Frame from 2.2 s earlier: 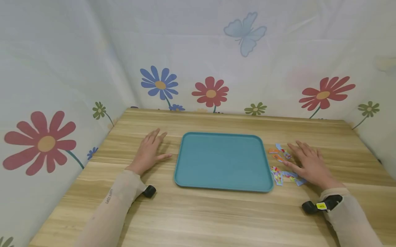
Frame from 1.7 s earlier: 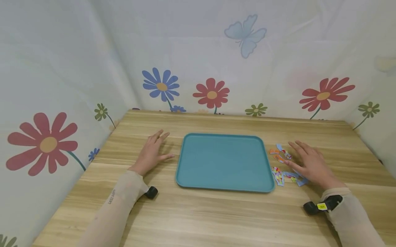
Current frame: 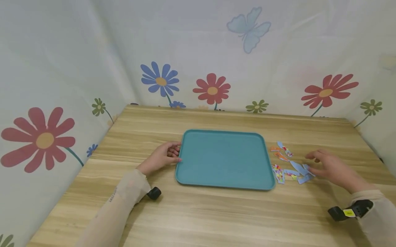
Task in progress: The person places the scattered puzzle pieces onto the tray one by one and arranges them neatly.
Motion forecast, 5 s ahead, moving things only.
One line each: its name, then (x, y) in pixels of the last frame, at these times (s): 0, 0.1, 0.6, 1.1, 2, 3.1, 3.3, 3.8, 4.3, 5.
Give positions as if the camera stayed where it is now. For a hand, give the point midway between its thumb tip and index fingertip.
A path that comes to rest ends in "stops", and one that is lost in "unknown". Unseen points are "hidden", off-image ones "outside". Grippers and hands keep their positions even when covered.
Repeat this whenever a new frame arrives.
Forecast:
small light blue puzzle piece: (308, 168) (308, 168) (308, 168) (307, 169) (310, 169) (298, 148) (287, 148) (259, 146) (238, 147) (217, 150)
right hand: (299, 164) (301, 165) (302, 170) (300, 169) (303, 170) (290, 150) (280, 148) (254, 146) (232, 148) (212, 150)

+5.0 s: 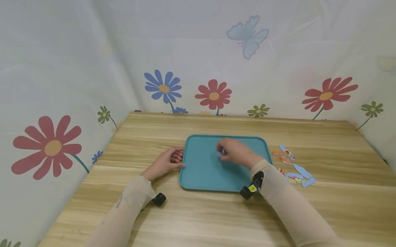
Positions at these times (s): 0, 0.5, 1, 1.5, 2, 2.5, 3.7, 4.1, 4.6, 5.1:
small light blue puzzle piece: (220, 154) (212, 155) stops
right hand: (215, 154) (207, 155) (206, 156) (209, 155) (221, 153) (239, 153) (273, 165) (274, 171) (274, 174) (273, 174)

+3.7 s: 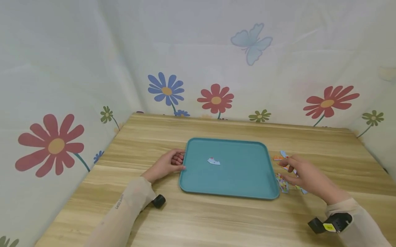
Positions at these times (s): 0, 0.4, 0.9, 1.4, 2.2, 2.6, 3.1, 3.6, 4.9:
multicolored patterned puzzle piece: (283, 184) (283, 184) (283, 184) (283, 180) (283, 182) (284, 182) (285, 180) (285, 172) (255, 154)
right hand: (274, 170) (274, 175) (275, 179) (273, 179) (273, 180) (274, 180) (275, 179) (277, 172) (249, 156)

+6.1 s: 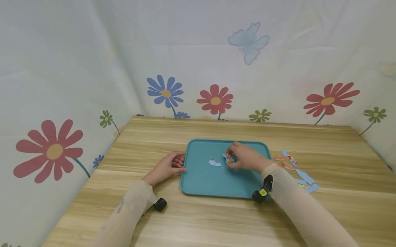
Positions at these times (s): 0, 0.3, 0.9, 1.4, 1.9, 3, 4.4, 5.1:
right hand: (223, 159) (221, 159) (218, 160) (218, 158) (225, 153) (247, 150) (276, 169) (287, 180)

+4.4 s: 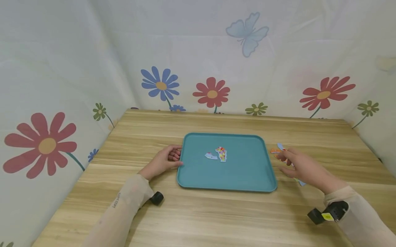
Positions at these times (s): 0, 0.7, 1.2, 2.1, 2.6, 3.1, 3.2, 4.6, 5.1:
blue puzzle piece with yellow and pink patch: (293, 176) (293, 176) (292, 174) (292, 175) (292, 174) (292, 168) (292, 166) (257, 154) (248, 154)
right hand: (273, 163) (283, 173) (285, 175) (287, 177) (287, 175) (287, 170) (286, 169) (253, 155) (242, 154)

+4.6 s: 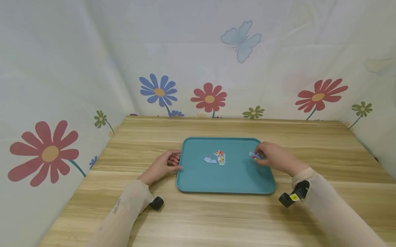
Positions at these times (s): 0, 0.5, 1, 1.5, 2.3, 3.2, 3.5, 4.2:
blue puzzle piece with yellow and pink patch: (255, 156) (246, 156) (235, 156) (231, 156) stops
right hand: (251, 157) (241, 157) (232, 157) (228, 156) (227, 157) (230, 152) (233, 149) (244, 148)

